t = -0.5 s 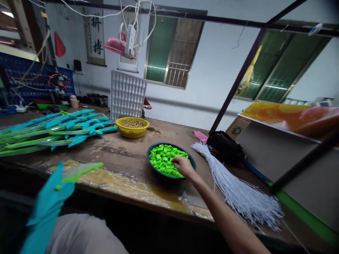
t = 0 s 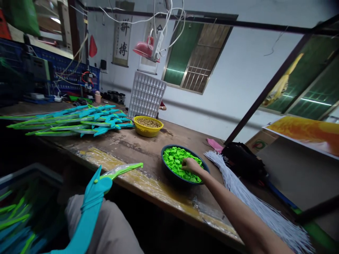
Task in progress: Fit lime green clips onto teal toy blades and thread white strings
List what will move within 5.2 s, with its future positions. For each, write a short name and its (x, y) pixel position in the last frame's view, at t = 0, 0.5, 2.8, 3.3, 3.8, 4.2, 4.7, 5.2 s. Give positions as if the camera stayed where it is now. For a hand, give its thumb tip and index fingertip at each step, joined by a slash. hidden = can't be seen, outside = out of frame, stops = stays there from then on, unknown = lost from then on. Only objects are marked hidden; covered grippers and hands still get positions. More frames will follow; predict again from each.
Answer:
teal toy blade with lime green tips: hidden outside hidden outside outside outside (168, 237) (173, 236)
white string: hidden hidden (234, 223) outside outside outside (185, 219) (182, 209)
right hand: (179, 166)/(181, 164) (151, 183)/(153, 178) (221, 203)/(225, 202) outside (194, 211)/(191, 207) (215, 225)/(214, 225) (191, 223)/(187, 223) (187, 213)/(182, 213)

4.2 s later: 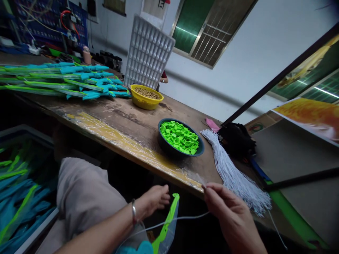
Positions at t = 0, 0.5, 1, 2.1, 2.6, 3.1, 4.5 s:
teal toy blade with lime green tips: (151, 245) (157, 194) (162, 193) (161, 179) (76, 218) outside hidden
white string: (177, 219) (177, 181) (175, 173) (165, 177) outside (17, 231) hidden
left hand: (174, 187)/(175, 197) (163, 165)/(173, 163) (171, 171)/(178, 161) (160, 162)/(162, 170) unknown
right hand: (205, 188)/(202, 188) (183, 185)/(178, 185) (180, 176)/(175, 176) (158, 180)/(162, 172) unknown

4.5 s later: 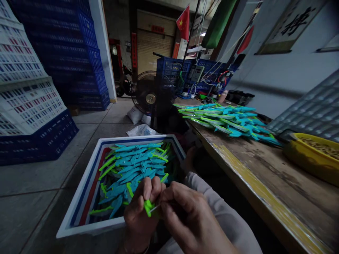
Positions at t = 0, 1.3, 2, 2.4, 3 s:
teal toy blade with lime green tips: (149, 210) (151, 210) (151, 205) (161, 202) (167, 207)
white string: (156, 208) hidden hidden hidden (176, 197)
left hand: (140, 198)/(145, 202) (142, 197)/(146, 201) (145, 192)/(148, 198) (154, 180)/(157, 185) (167, 185)/(169, 189)
right hand: (168, 204)/(164, 216) (169, 217)/(155, 219) (162, 209)/(157, 221) (167, 202)/(153, 185) (180, 168)/(181, 178)

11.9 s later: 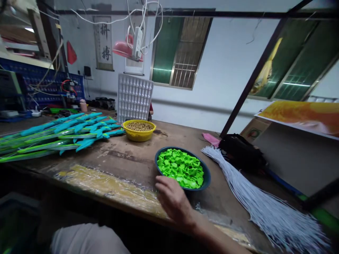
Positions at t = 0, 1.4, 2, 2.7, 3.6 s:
lime green clip: hidden (143, 204) hidden outside outside
right hand: (161, 193)/(155, 185) (140, 211)/(143, 207) unknown

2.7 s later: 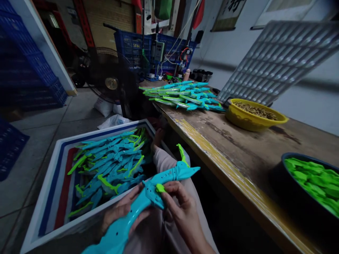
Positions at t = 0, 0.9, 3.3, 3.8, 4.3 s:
lime green clip: (160, 188) (168, 200) hidden hidden hidden
right hand: (163, 192)/(164, 195) (175, 210)/(168, 205) unknown

